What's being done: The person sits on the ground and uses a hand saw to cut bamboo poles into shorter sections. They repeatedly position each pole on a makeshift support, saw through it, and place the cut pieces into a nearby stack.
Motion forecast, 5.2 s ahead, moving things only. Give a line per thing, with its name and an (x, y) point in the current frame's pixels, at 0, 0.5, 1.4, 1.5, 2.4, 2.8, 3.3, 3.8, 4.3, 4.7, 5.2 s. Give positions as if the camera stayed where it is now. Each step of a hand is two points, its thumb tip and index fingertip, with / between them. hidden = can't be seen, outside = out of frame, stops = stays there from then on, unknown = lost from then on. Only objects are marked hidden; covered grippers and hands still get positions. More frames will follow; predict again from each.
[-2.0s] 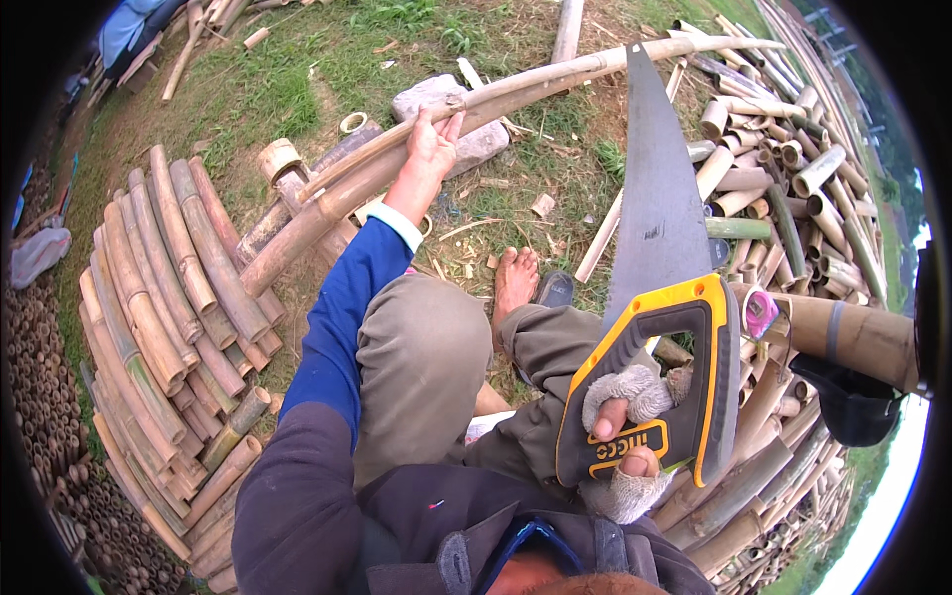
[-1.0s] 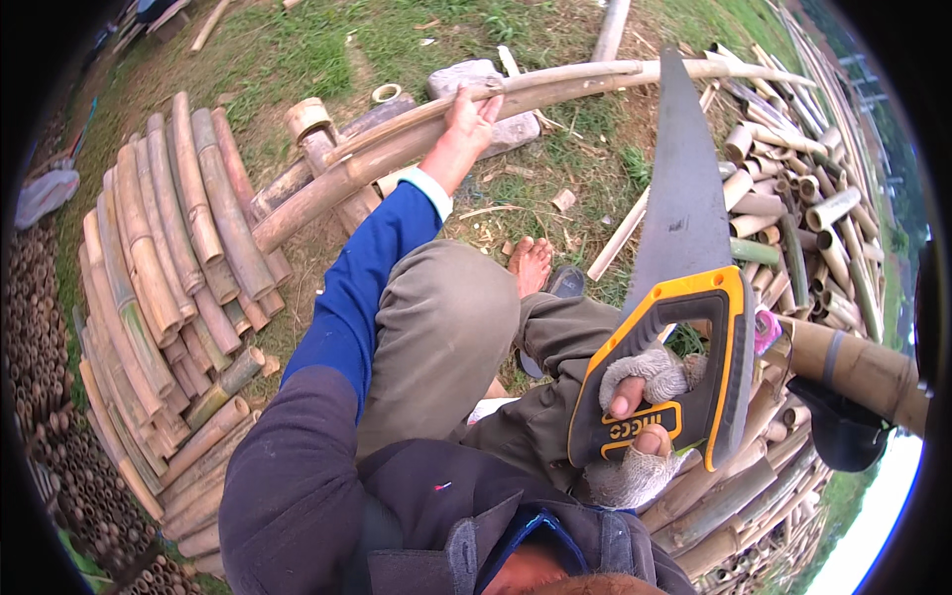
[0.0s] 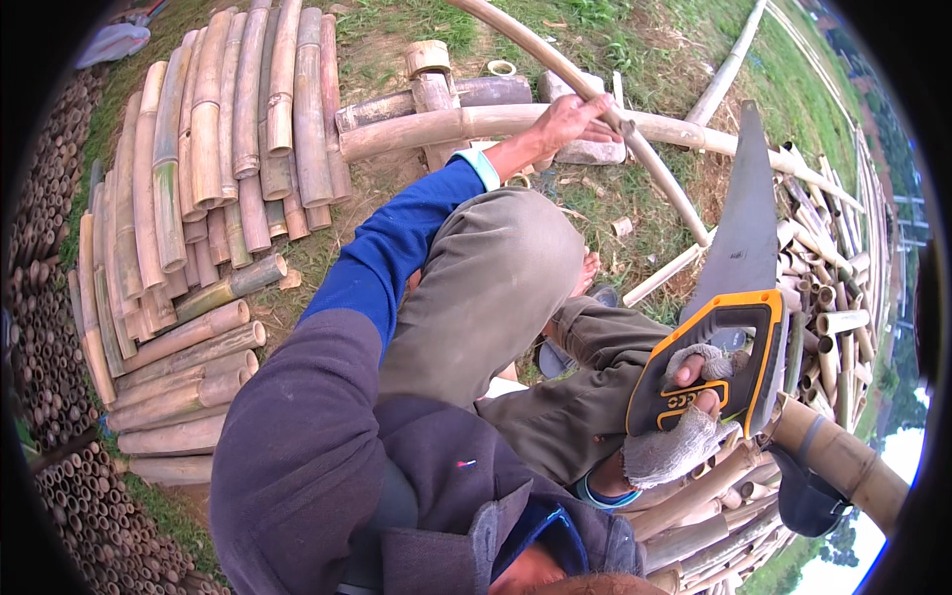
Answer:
hand saw with yellow and black handle: (732, 283) (712, 269) (419, 238) (407, 220) (435, 202) (447, 260) (444, 219) (421, 160) (410, 118) (428, 160) (457, 228)
long bamboo pole: (643, 126) (643, 126) (604, 129) (592, 131) (598, 106) (587, 94) (584, 93) (586, 93) (595, 93) (589, 94) (586, 95)
split bamboo measuring strip: (602, 101) (543, 214) stops
left hand: (604, 97)/(617, 115) (577, 199)/(583, 173) (363, 175)/(356, 136) (373, 181)/(362, 143) (401, 168)/(377, 136) (389, 172)/(369, 136) (379, 167)/(369, 132) (379, 169)/(369, 135) (380, 163)/(373, 127) (380, 172)/(371, 139) (383, 172)/(373, 140)
right hand: (704, 388)/(719, 365) (666, 374)/(706, 348) (415, 358)/(435, 304) (403, 343)/(425, 290) (436, 288)/(459, 236) (456, 330)/(474, 280) (454, 285)/(468, 238) (433, 237)/(446, 198) (420, 192)/(439, 155) (443, 234)/(457, 197) (460, 293)/(474, 248)

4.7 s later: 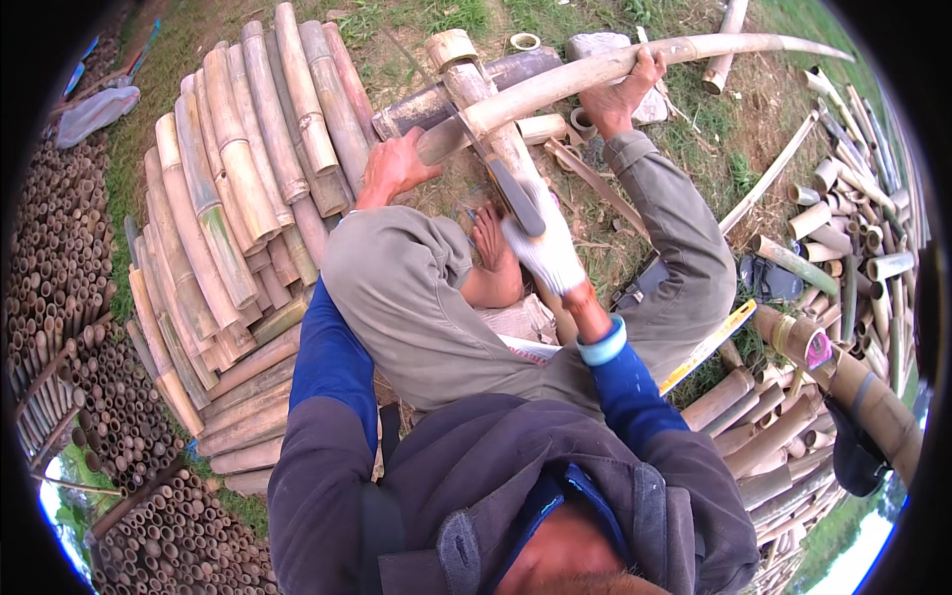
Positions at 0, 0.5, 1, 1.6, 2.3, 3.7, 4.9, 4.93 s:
hand saw with yellow and black handle: (488, 158) (529, 221) (552, 273) (540, 253) (481, 132) (545, 259) (567, 286) (560, 267)
right hand: (516, 227)/(524, 190) (541, 282)/(549, 238) (556, 326)/(567, 281) (549, 300)/(557, 257) (492, 204)/(503, 171) (553, 310)/(560, 267) (567, 330)/(576, 287) (561, 314)/(569, 272)

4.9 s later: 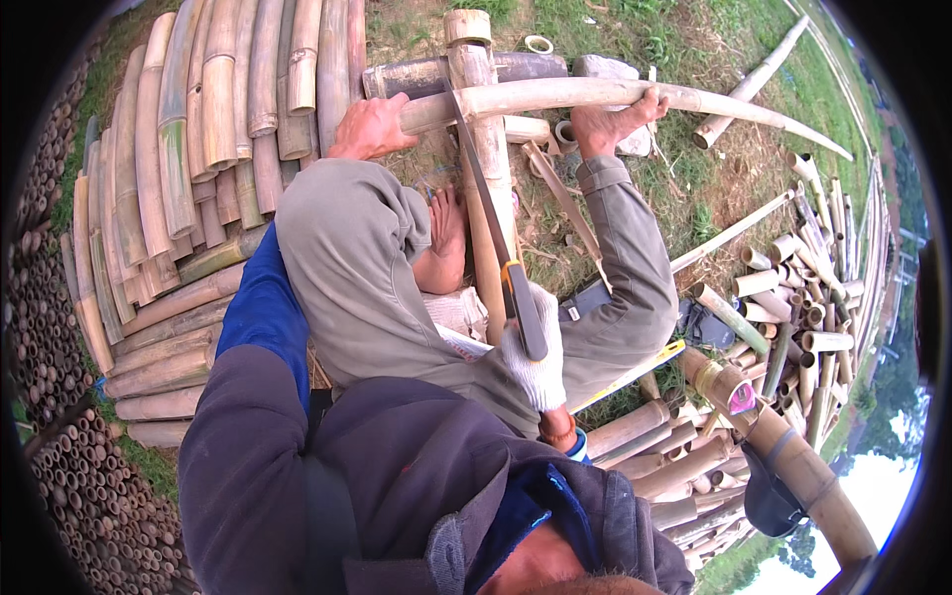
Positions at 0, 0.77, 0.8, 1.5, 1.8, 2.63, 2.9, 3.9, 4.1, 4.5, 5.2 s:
hand saw with yellow and black handle: (509, 263) (463, 97) (462, 94) (471, 162) (477, 193) (467, 153) (497, 249) (508, 284) (472, 160) (505, 280) (481, 187)
long bamboo pole: (625, 92) (630, 93) (632, 94) (628, 87) (611, 85) (626, 91) (607, 85) (611, 86) (620, 92) (613, 87) (614, 87)
right hand: (499, 310)/(517, 270) (464, 163)/(478, 137) (465, 159)/(478, 134) (473, 230)/(487, 196) (481, 248)/(496, 212) (472, 214)/(487, 183) (496, 294)/(508, 255) (502, 330)/(515, 288) (471, 222)/(485, 187) (502, 319)/(516, 280) (480, 242)/(493, 207)

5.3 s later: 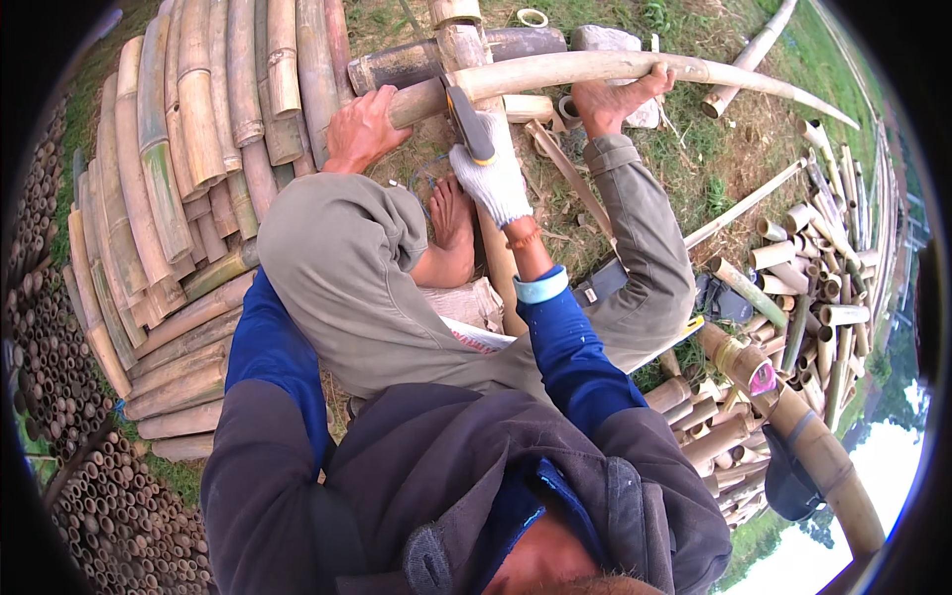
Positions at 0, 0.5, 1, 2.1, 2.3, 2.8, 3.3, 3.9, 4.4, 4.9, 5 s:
hand saw with yellow and black handle: (452, 89) (469, 152) (490, 219) (512, 265) (470, 127) (496, 180) (480, 178) (497, 211) (625, 364) (761, 366) (724, 353)
long bamboo pole: (625, 64) (606, 57) (612, 55) (654, 70) (712, 109) (811, 364) stops
short bamboo offcut: hidden hidden hidden (395, 114) (397, 106) (393, 109) (592, 101) (912, 260) hidden hidden hidden
left hand: (405, 129)/(390, 95) (399, 132)/(384, 95) (401, 134)/(384, 98) (394, 135)/(381, 102) (393, 130)/(381, 94) (390, 133)/(375, 101) (343, 138)/(312, 132) (795, 92)/outside (325, 69)/(327, 59) (368, 161)/(373, 133) (376, 173)/(376, 145)
right hand: (456, 162)/(471, 132) (475, 216)/(484, 180) (490, 265)/(501, 224) (509, 313)/(521, 271) (457, 195)/(474, 160) (476, 227)/(491, 196) (441, 233)/(450, 195) (466, 211)/(474, 187) (594, 341)/(620, 300) (713, 381)/(742, 383) (697, 365)/(725, 370)

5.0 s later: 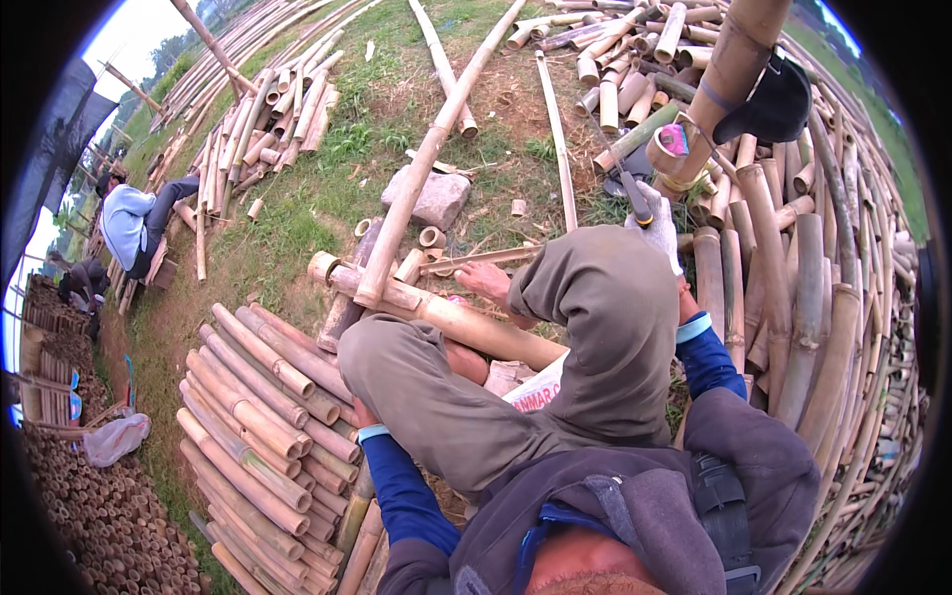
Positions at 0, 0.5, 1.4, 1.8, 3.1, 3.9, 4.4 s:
hand saw with yellow and black handle: (625, 181) (583, 224) (580, 210) stops
long bamboo pole: (425, 155) (375, 180) (358, 149) (414, 101) (382, 127) (417, 137) (376, 192)
split bamboo measuring strip: (498, 257) (498, 257) (479, 217) (515, 134) (400, 211) (417, 199) (394, 283)
left hand: (383, 373)/(372, 361) (372, 315)/(345, 313) (374, 309)/(365, 319) (379, 304)/(353, 301) (390, 318)/(368, 307) (405, 298)/(380, 275) (384, 394)/(359, 367)
right hand: (645, 213)/(653, 183) (470, 348)/(460, 341) (543, 234)/(531, 216) (549, 186)/(552, 157) (403, 190)/(400, 195) (418, 178)/(428, 185) (424, 205)/(430, 214)

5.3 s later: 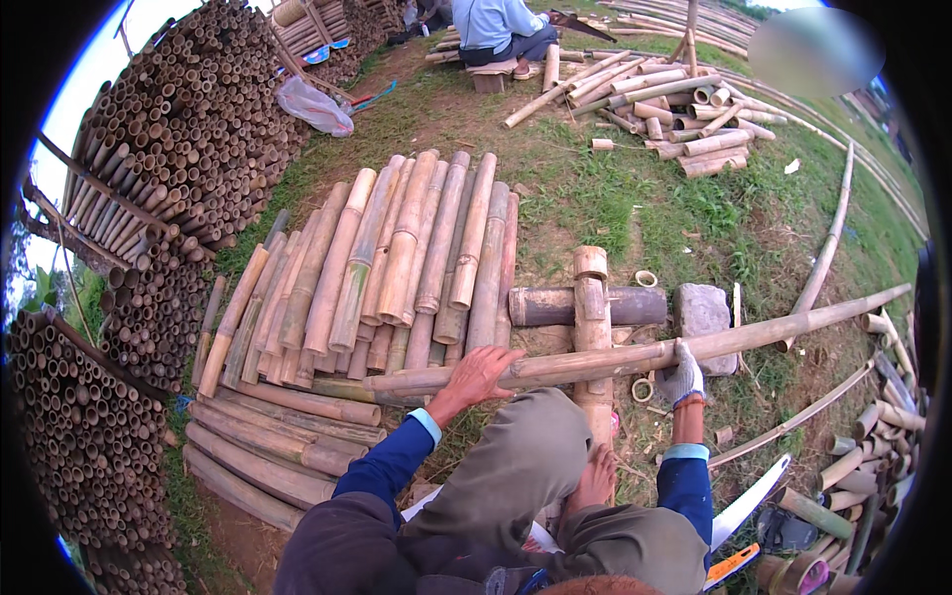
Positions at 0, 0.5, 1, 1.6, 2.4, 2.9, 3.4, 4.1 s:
hand saw with yellow and black handle: (744, 506) (744, 506) (744, 506) (744, 506) (744, 506) (744, 506) (744, 506) (765, 483)
long bamboo pole: (669, 354) (667, 349) (664, 346) (671, 346) (649, 344) (660, 343) (687, 336) (669, 331)
split bamboo measuring strip: (513, 369) (495, 365) (484, 363) (494, 363) (406, 362) (399, 361) (393, 359) (372, 363)
left hand: (512, 394)/(520, 351) (487, 389)/(501, 352) (503, 384)/(507, 345) (565, 380)/(571, 338) (517, 378)/(527, 341) (519, 373)/(530, 337) (518, 368)/(524, 333) (514, 370)/(520, 337)
right hand: (682, 338)/(676, 342) (649, 346)/(643, 354) (672, 337)/(664, 344) (670, 335)/(664, 344) (644, 347)/(640, 350) (593, 473)/(606, 454) (609, 420)/(628, 388) (654, 574)/(653, 570)

